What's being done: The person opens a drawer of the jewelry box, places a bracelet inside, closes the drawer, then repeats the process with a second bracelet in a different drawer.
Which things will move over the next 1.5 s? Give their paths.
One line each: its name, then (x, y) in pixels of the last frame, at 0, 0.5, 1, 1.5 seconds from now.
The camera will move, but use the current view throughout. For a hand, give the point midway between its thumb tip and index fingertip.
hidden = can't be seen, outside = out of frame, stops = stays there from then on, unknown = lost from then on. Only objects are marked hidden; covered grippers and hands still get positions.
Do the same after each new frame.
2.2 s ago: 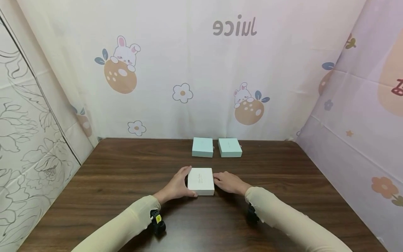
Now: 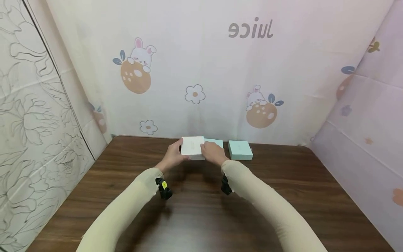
white jewelry box: (193, 147) (188, 140) (187, 142) (187, 145)
left hand: (194, 149) (190, 142) (188, 142) (187, 145)
right hand: (209, 149) (203, 143) (202, 146) (203, 148)

